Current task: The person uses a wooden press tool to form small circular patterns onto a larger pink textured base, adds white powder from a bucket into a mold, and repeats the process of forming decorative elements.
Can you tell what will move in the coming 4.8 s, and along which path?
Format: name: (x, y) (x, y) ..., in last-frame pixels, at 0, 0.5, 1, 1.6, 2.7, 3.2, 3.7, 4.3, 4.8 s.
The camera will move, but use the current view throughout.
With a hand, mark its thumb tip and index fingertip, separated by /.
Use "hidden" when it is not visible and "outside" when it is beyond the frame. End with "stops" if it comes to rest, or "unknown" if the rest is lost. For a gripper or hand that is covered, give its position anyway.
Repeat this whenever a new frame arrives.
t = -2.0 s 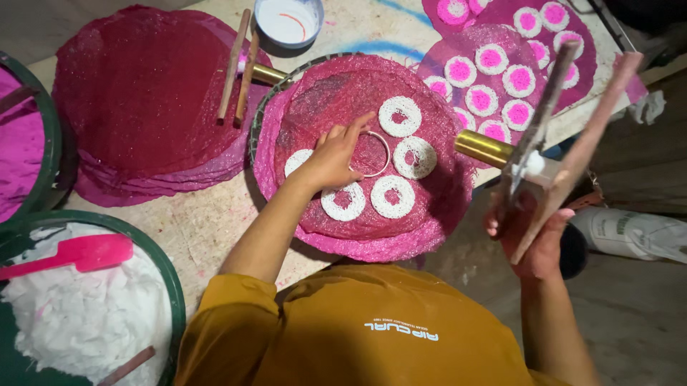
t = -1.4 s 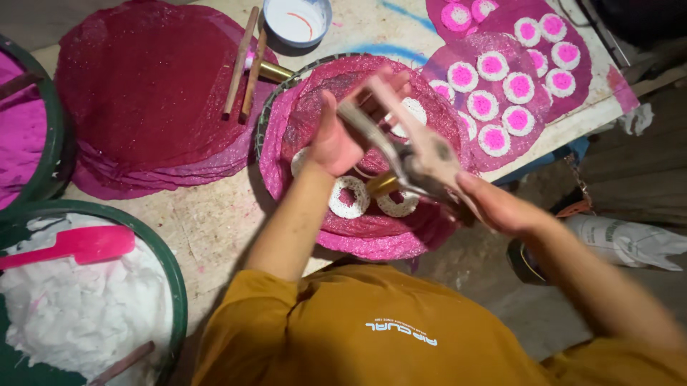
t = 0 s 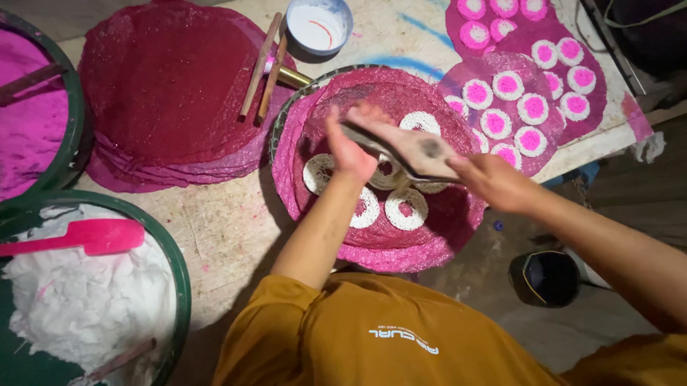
wooden press with brass nozzle for white dough: (413, 152) (536, 167) (519, 149) outside outside outside outside outside outside
thin white ring mold: (383, 172) (389, 166) (346, 128) (347, 136) stops
wooden stick coated in white dough: (116, 362) (116, 362) (116, 362) (116, 362) (91, 375) (113, 345) (99, 355) (16, 376) outside
left hand: (328, 102)/(360, 114) (395, 195)/(394, 133) (376, 159)/(338, 65) outside/(267, 365) outside outside outside outside outside
right hand: (456, 159)/(467, 189) (572, 200)/(515, 204) (543, 191)/(503, 199) outside/(299, 376) outside outside outside outside outside

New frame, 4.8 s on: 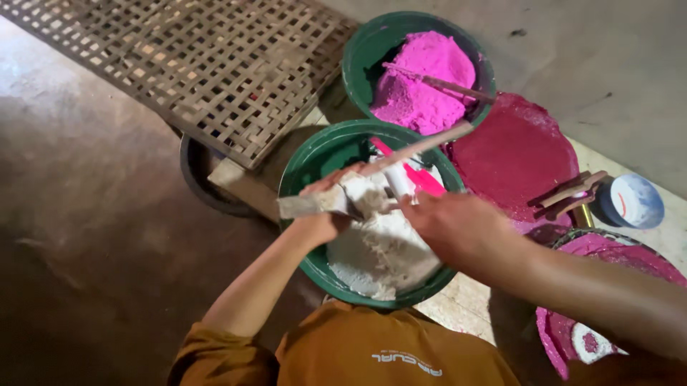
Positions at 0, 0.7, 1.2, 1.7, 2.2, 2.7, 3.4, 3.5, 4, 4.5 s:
wooden press with brass nozzle for white dough: (356, 193) (353, 197) (319, 151) (313, 141) (471, 248) (566, 351) outside outside outside outside
thin white ring mold: (637, 287) (637, 287) (637, 287) (637, 287) (637, 287) (637, 287) (637, 287) (637, 287) (637, 287) (605, 316)
round tray with pink mesh sheets and dough rings: (606, 289) (606, 289) (606, 289) (606, 289) (606, 289) (606, 289) (630, 336) (618, 330) (657, 336) outside
wooden stick coated in white dough: (389, 205) (385, 210) (356, 209) (364, 209) (352, 248) stops
left hand: (364, 208)/(362, 163) (352, 211)/(351, 175) (332, 166)/(308, 128) (310, 142)/(305, 121) (432, 282)/(457, 262) (543, 364)/(551, 338) (652, 238)/(643, 226) (622, 228)/(616, 226) (585, 319)/(562, 286) (640, 350)/outside
right hand: (430, 224)/(405, 198) (431, 234)/(409, 209) (391, 242)/(381, 214) (398, 239)/(389, 216) (570, 221)/(538, 157) outside outside outside outside outside

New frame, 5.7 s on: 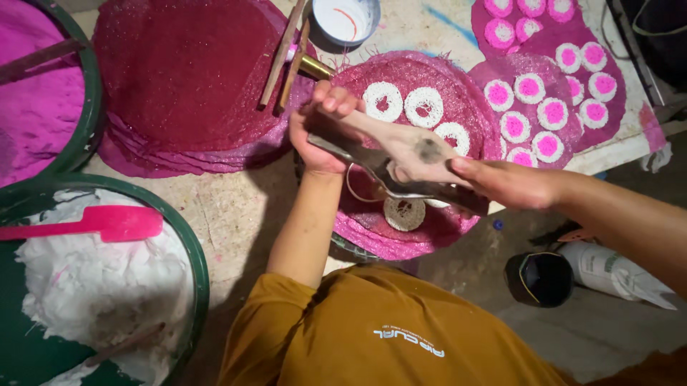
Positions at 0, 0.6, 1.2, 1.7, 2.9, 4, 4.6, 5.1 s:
wooden press with brass nozzle for white dough: (406, 159) (379, 143) (383, 155) (518, 154) (360, 104) (407, 105) (522, 154) (535, 158)
thin white ring mold: (366, 182) (366, 182) (366, 182) (368, 178) (352, 137) stops
left hand: (305, 108)/(319, 99) (291, 104)/(302, 102) (288, 106)/(308, 103) (370, 208)/(369, 141) (250, 47)/(286, 59) (319, 80)/(337, 74) (351, 164)/(353, 99) (357, 160)/(351, 92)
right hand: (459, 162)/(445, 181) (417, 150)/(427, 178) (424, 164)/(434, 192) (575, 194)/(503, 185) (399, 109)/(413, 147) (447, 116)/(458, 148) (553, 194)/(494, 195) (558, 204)/(497, 203)

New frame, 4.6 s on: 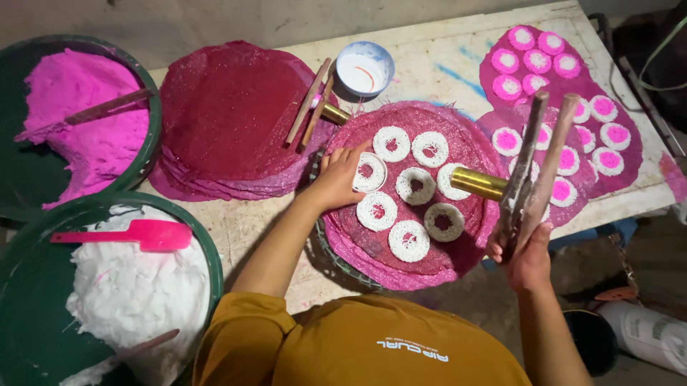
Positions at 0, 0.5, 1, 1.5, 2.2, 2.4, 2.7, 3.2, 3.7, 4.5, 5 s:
wooden press with brass nozzle for white dough: (521, 188) (532, 191) (267, 118) (219, 134) stops
wooden press with brass nozzle for pink dough: (315, 104) (315, 104) (315, 104) (314, 95) (328, 172) (378, 150) (374, 145) (372, 158) (379, 185) (413, 167) (502, 186)
thin white ring mold: (366, 172) (365, 169) (270, 261) (258, 273) (254, 271) stops
left hand: (364, 197)/(366, 140) (369, 193)/(364, 133) (284, 278)/(240, 241) (267, 290)/(227, 260) (245, 104)/(263, 97) (308, 87)/(322, 102) (313, 90)/(321, 108) (314, 98)/(320, 116) (326, 132)/(331, 149) (366, 200)/(367, 171) (357, 226)/(370, 203)
right hand: (556, 226)/(500, 228) (562, 236)/(504, 235) (282, 172)/(293, 158) (280, 120)/(317, 87) (372, 193)/(367, 208) (418, 157)/(420, 191) (400, 158)/(406, 176) (402, 166)/(404, 190) (413, 196)/(417, 212) (444, 189)/(439, 212) (521, 233)/(479, 237)

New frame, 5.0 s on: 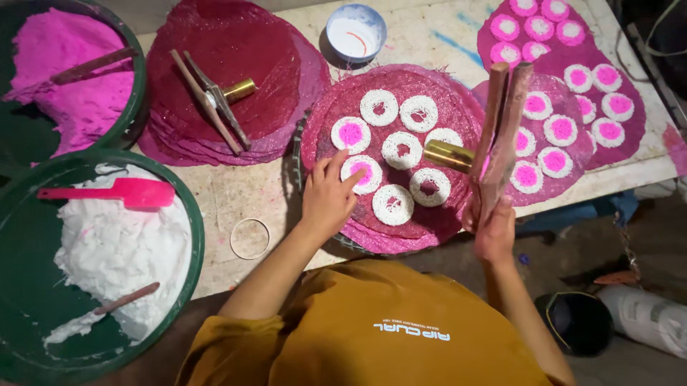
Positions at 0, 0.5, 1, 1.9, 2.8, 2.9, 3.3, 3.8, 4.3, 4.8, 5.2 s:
wooden press with brass nozzle for pink dough: (494, 155) (291, 331) outside outside outside outside outside outside outside outside outside
wooden stick coated in pink dough: (73, 74) (73, 74) (73, 74) (10, 83) outside outside outside outside outside outside outside
left hand: (350, 194)/(363, 171) (318, 304)/(330, 276) outside/(83, 379) outside outside outside outside outside outside outside outside
right hand: (510, 201)/(470, 208) (367, 334)/(372, 279) outside/(82, 385) (7, 90)/outside outside outside outside outside outside outside outside

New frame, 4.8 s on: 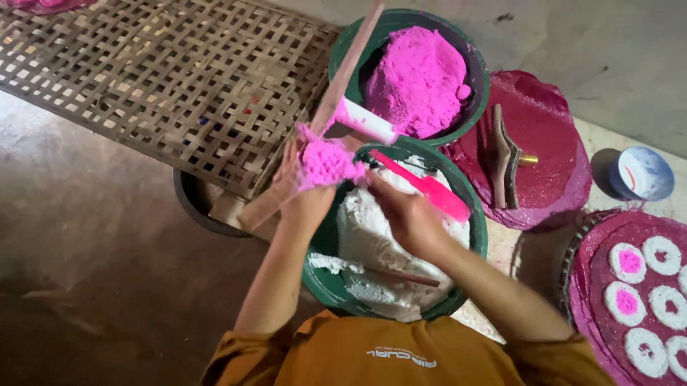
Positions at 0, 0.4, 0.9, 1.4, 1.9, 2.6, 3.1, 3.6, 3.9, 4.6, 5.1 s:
wooden press with brass nozzle for pink dough: (322, 155) (335, 143) (347, 164) (315, 176) (357, 193) (314, 155) (330, 130) (284, 114) (414, 179) (641, 320) outside
wooden stick coated in pink dough: (363, 175) (386, 165) (390, 170) (399, 187) (432, 204) (411, 164) (382, 155) (421, 110) (432, 89) stops
left hand: (332, 170)/(311, 136) (340, 162)/(328, 127) (350, 173)/(339, 132) (334, 197)/(332, 178) (371, 215)/(359, 181) (333, 167)/(333, 147) (340, 156)/(330, 124) (303, 148)/(299, 132) (391, 230)/(412, 211) (632, 354)/(633, 320) outside
right hand: (377, 199)/(367, 169) (403, 195)/(396, 173) (408, 178)/(398, 172) (428, 190)/(411, 175) (415, 218)/(394, 201) (435, 189)/(425, 152) (397, 178)/(388, 156) (440, 116)/(440, 92) (479, 157)/(456, 94) outside outside

